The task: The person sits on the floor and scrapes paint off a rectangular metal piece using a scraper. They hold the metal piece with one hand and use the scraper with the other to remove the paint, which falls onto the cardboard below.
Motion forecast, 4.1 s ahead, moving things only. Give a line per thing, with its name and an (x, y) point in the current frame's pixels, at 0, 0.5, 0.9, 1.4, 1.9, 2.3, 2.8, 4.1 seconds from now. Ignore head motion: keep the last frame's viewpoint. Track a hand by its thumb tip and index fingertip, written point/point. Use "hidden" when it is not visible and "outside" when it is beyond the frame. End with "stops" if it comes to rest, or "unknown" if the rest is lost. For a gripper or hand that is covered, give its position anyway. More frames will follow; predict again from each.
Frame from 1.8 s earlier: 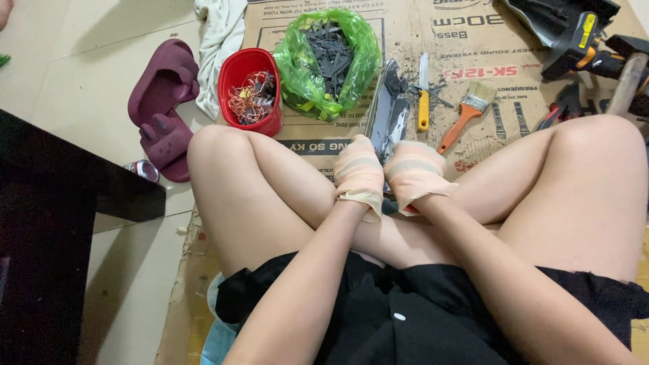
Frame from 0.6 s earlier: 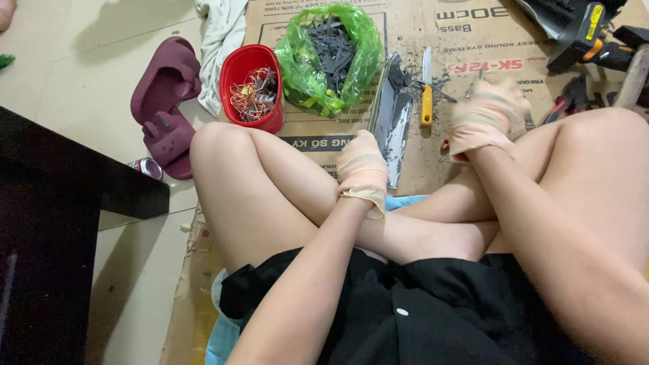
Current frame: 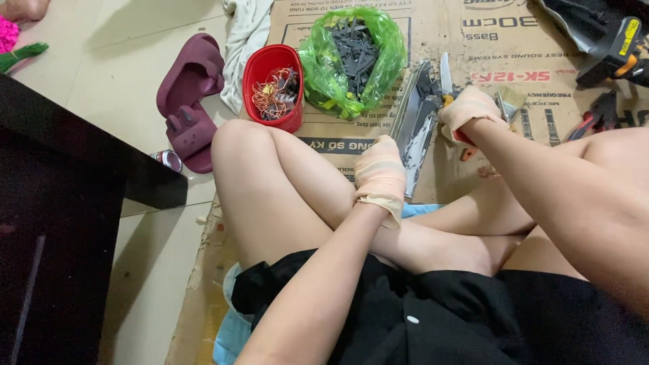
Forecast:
yellow-handled scraper knife: (447, 91) (474, 92) (503, 79) (474, 132) (459, 145) (457, 145) (471, 140) (467, 149)
left hand: (371, 158)/(357, 141) (371, 157)/(357, 139) (372, 155)/(358, 136) (374, 154)/(361, 135) (367, 142)/(368, 150) (377, 158)/(365, 136) (380, 164)/(368, 142) (380, 168)/(370, 148)
right hand: (452, 120)/(465, 121) (470, 111)/(493, 104) (491, 82)/(503, 88) (465, 143)/(473, 133) (450, 146)/(463, 145) (457, 146)/(465, 150) (446, 140)/(476, 153) (483, 153)/(492, 162)

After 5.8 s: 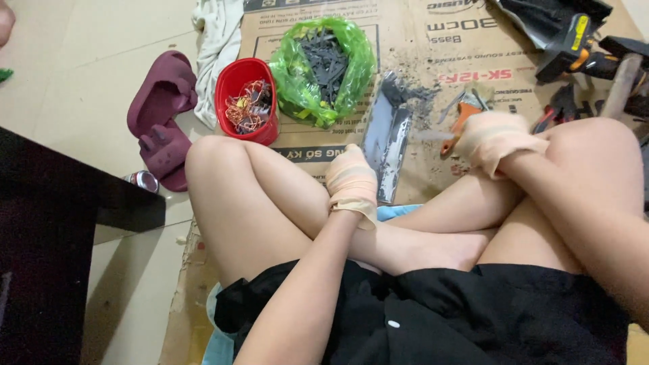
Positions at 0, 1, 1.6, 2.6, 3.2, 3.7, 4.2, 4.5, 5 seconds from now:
rectangular grey metal piece: (386, 135) (389, 131) (388, 129) (408, 125) (378, 127) (376, 129) (374, 131) (374, 132) (375, 138)
yellow-handled scraper knife: (450, 136) (443, 141) (453, 118) hidden (447, 130) (431, 136) (431, 140) (430, 140) (445, 126)
left hand: (359, 170)/(352, 155) (357, 170)/(350, 157) (356, 168)/(350, 155) (357, 169)/(350, 156) (355, 166)/(349, 152) (351, 164)/(345, 151) stops
right hand: (478, 144)/(486, 150) (461, 144)/(473, 150) (446, 145)/(472, 131) (468, 122)/(467, 125) (463, 136)/(475, 144) (445, 134)/(457, 146) (446, 138)/(457, 151) (444, 143)/(454, 154) (449, 154)/(468, 137)

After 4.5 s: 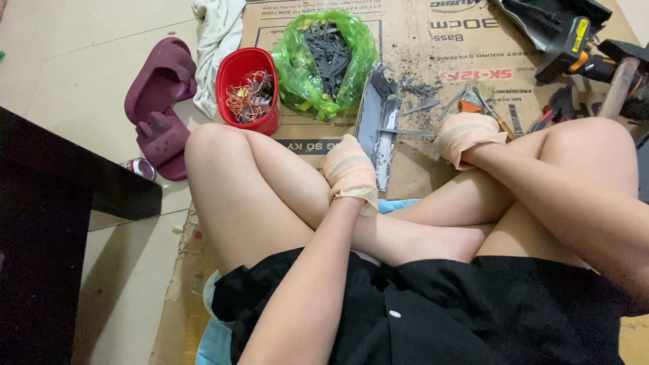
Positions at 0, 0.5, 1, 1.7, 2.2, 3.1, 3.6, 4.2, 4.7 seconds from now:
yellow-handled scraper knife: (433, 135) (449, 122) (442, 126) (450, 115) (442, 121) (442, 107) (447, 127) (446, 138) (446, 129)
right hand: (447, 138)/(457, 150) (452, 149)/(471, 133) (453, 130)/(470, 133) (457, 124)/(473, 126) (452, 126)/(470, 130) (451, 115)/(470, 119) (451, 121)/(469, 125) (458, 139)/(471, 132) (453, 128)/(468, 130)

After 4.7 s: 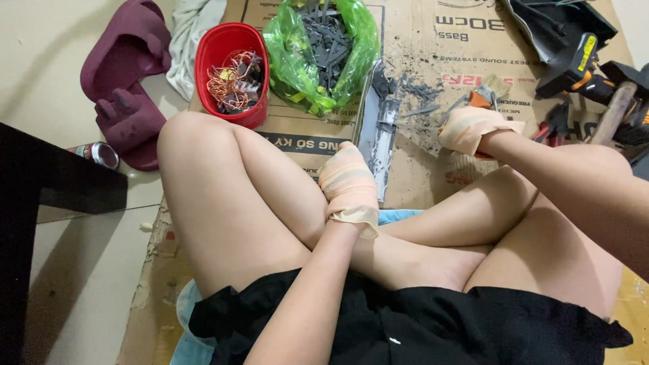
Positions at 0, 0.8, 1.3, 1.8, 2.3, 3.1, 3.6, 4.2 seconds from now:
yellow-handled scraper knife: (438, 132) (441, 126) (441, 121) (439, 136) (437, 129) (448, 121) (439, 128) (459, 120)
right hand: (446, 133)/(459, 136) (446, 143)/(462, 135) (454, 128)/(464, 136) (445, 135)/(464, 136) (444, 149)/(459, 129) (462, 129)/(474, 139) (451, 132)/(463, 143) (464, 130)/(466, 134)

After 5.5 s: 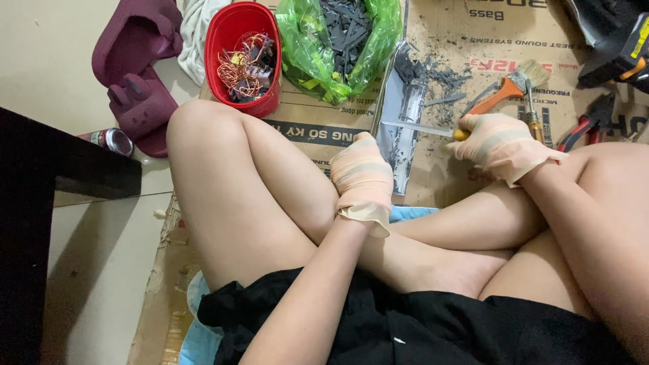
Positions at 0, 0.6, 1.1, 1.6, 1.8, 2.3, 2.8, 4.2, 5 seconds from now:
rectangular grey metal piece: (401, 115) (392, 106) (384, 99) (392, 95) (396, 93) (401, 94) (398, 97) stops
yellow-handled scraper knife: (454, 134) (459, 140) (442, 133) (445, 108) (438, 116) (450, 103) (447, 111) (462, 117) (444, 94)
right hand: (451, 149)/(462, 138) (455, 146)/(470, 152) (430, 142)/(447, 142) (438, 107)/(461, 119) (441, 118)/(465, 120) (449, 107)/(467, 125) (440, 113)/(467, 123) (456, 111)/(458, 114) (442, 91)/(458, 106)

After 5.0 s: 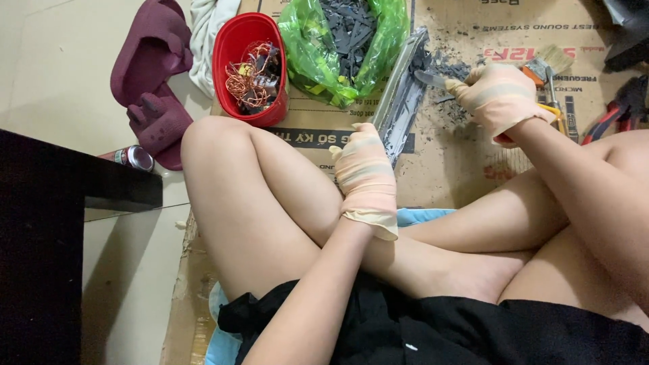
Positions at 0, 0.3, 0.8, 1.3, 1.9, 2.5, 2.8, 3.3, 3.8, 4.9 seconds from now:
yellow-handled scraper knife: (456, 86) (469, 91) (469, 111) (465, 101) (467, 93) (466, 88) (462, 98) (477, 83) (477, 76) (467, 93)
left hand: (358, 150)/(355, 133) (359, 146)/(357, 130) (346, 125)/(345, 109) (348, 125)/(347, 109) (346, 130)/(345, 114) (348, 133)/(348, 116) (349, 134)/(348, 117) (351, 135)/(350, 117) (353, 127)/(348, 129) (355, 125)/(351, 135)
right hand: (454, 84)/(473, 98) (467, 89)/(471, 99) (460, 110)/(463, 107) (464, 97)/(475, 106) (460, 84)/(469, 94) (462, 84)/(471, 93) (443, 94)/(451, 98) (458, 78)/(472, 90) (459, 84)/(468, 93) (448, 93)/(457, 99)

